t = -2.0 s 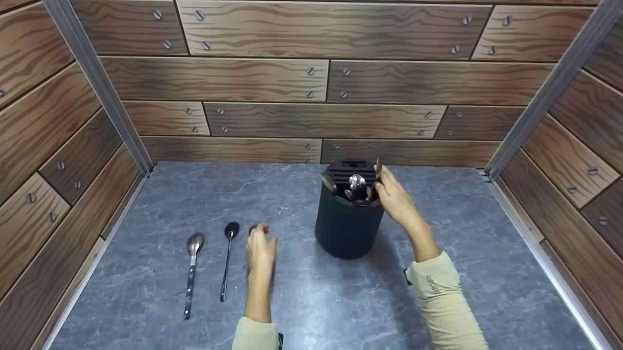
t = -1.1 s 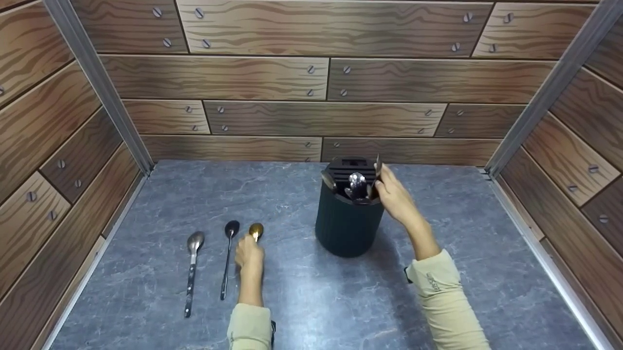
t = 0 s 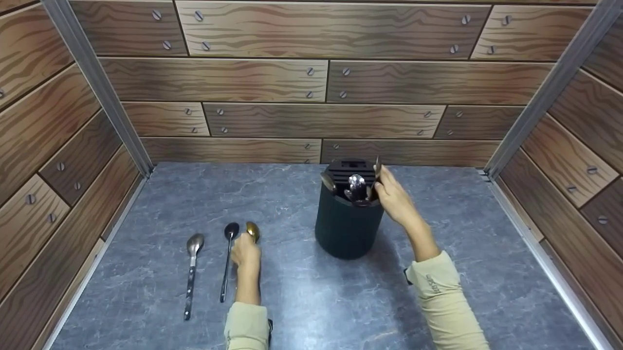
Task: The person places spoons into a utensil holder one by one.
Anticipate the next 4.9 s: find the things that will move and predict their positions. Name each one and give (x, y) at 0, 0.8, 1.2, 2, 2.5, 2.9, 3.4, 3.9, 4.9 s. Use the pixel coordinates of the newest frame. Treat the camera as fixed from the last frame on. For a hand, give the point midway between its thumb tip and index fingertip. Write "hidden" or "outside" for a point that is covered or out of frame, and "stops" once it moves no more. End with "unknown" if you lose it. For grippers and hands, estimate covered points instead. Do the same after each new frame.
gold spoon: (254, 237) (259, 229) (262, 221) (277, 204) (290, 192) (302, 176) (322, 179) (321, 188) (343, 187)
left hand: (262, 248) (269, 240) (272, 230) (287, 209) (301, 194) (315, 181) (335, 186) (334, 199) (275, 227)

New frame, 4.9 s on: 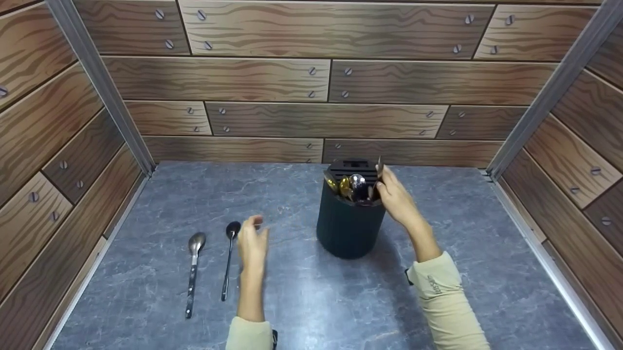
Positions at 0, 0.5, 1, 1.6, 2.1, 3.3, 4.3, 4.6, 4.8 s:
black spoon: (229, 259) (229, 259) (231, 246) (231, 242) (232, 241) (236, 238) (246, 219) (251, 218) (254, 213)
left hand: (276, 227) (256, 240) (247, 247) (241, 247) (240, 246) (241, 243) (256, 226) (261, 219) (263, 213)

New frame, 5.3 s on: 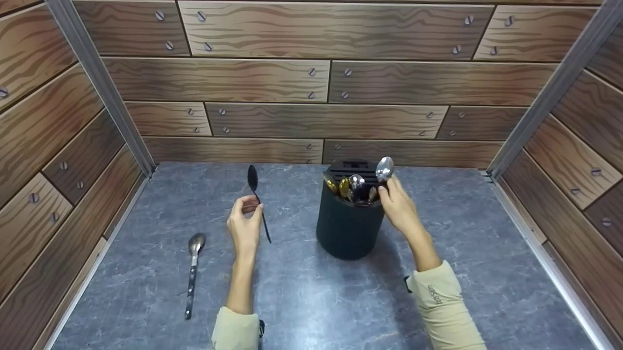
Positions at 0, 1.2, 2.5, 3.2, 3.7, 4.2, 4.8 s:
black spoon: (260, 204) (292, 178) (320, 178) (330, 194) (345, 189) (361, 193) (361, 193)
left hand: (270, 206) (303, 185) (335, 187) (342, 208) (352, 199) (336, 208) (287, 215)

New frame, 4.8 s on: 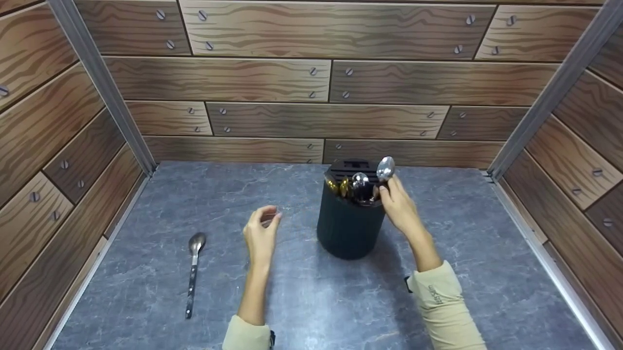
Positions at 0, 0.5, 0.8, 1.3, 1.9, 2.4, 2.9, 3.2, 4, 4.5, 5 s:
silver spoon with dark riveted handle: (194, 272) (194, 272) (194, 272) (194, 271) (193, 270) (194, 268) (196, 258) (201, 248) (234, 223) (252, 212) (265, 201)
left hand: (288, 215) (255, 231) (238, 240) (210, 259) (205, 271) (208, 271) (205, 266) (211, 254) (245, 231) (264, 220) (276, 211)

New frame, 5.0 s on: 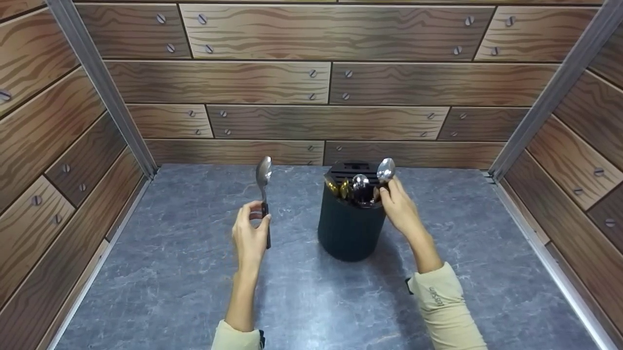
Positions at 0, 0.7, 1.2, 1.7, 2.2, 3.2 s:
silver spoon with dark riveted handle: (265, 203) (288, 181) (313, 164) (336, 160) (340, 161) (338, 169)
left hand: (276, 214) (300, 192) (325, 176) (348, 170) (350, 171) (350, 181)

